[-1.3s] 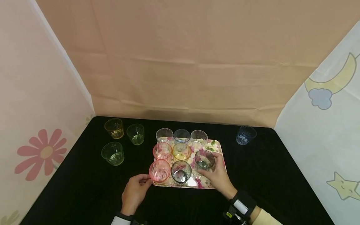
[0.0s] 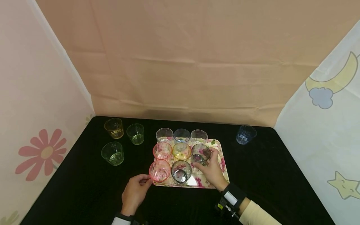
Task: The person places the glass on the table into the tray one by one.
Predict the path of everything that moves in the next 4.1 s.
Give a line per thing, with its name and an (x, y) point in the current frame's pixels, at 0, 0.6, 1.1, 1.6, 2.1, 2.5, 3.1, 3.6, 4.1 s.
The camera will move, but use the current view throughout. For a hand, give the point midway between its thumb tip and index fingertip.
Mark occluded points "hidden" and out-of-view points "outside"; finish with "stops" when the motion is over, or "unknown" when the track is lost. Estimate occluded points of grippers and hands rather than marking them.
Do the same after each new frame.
left hand: (153, 181) (153, 181) (152, 181) (152, 181) (153, 181) (145, 172) (96, 147) (96, 145) (110, 148)
right hand: (204, 158) (214, 156) (229, 164) (231, 186) stops

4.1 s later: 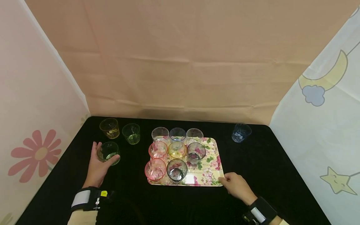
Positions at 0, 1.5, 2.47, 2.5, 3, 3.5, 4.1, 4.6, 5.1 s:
green glass: (109, 153) (110, 157) (141, 176) (144, 177) (175, 180) (187, 183) (194, 182) (205, 175) (205, 172)
left hand: (105, 149) (113, 154) (147, 175) (149, 176) (177, 182) (189, 186) (167, 173) (137, 164) (147, 177)
right hand: (225, 185) (227, 179) (216, 174) (216, 174) (201, 177) (195, 185) (200, 183) (208, 176) (209, 175)

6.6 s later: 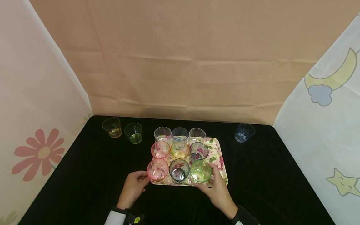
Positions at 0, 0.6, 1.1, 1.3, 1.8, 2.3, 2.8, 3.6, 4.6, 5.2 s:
left hand: (151, 179) (151, 179) (151, 179) (151, 179) (151, 179) (150, 176) (129, 135) (131, 124) (135, 131) (135, 127)
right hand: (203, 175) (216, 168) (230, 177) (230, 183) (229, 187) stops

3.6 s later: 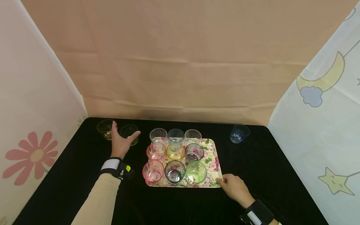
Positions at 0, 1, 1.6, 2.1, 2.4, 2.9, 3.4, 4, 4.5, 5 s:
green glass: (129, 134) (130, 135) (129, 133) (133, 131) (142, 133) (171, 146) (193, 161) (194, 162) (194, 160) (201, 160)
left hand: (126, 126) (131, 133) (130, 129) (135, 127) (146, 131) (174, 147) (198, 163) (197, 163) (190, 158) (158, 141)
right hand: (224, 187) (223, 187) (223, 187) (224, 181) (228, 167) (219, 153) (213, 146) (207, 155) (201, 163) (208, 163)

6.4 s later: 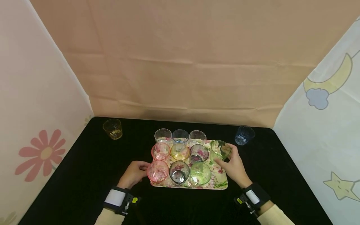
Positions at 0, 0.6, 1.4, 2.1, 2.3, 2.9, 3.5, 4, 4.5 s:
green glass: (220, 151) (215, 146) (213, 142) stops
left hand: (153, 172) (153, 172) (153, 172) (153, 172) (153, 172) (153, 172) (153, 172) (152, 170) (125, 127)
right hand: (224, 152) (219, 147) (219, 143) (225, 146) (226, 152) (229, 182) (228, 191) stops

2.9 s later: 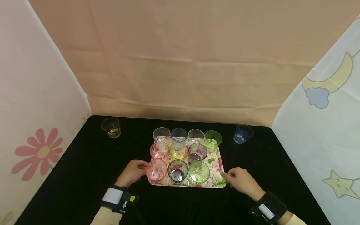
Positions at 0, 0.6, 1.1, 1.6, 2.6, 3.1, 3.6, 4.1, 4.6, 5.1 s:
amber glass: (111, 128) (111, 128) (111, 128) (111, 128) (111, 128) (113, 128) (112, 127) (117, 126) (132, 122) (161, 132)
left hand: (151, 171) (151, 171) (151, 169) (123, 126) (108, 126) (112, 126) (113, 123) (118, 122) (136, 119) (163, 131)
right hand: (228, 181) (226, 190) (227, 190) (226, 189) (226, 189) (226, 189) (226, 188) (229, 179) (230, 161) (223, 154)

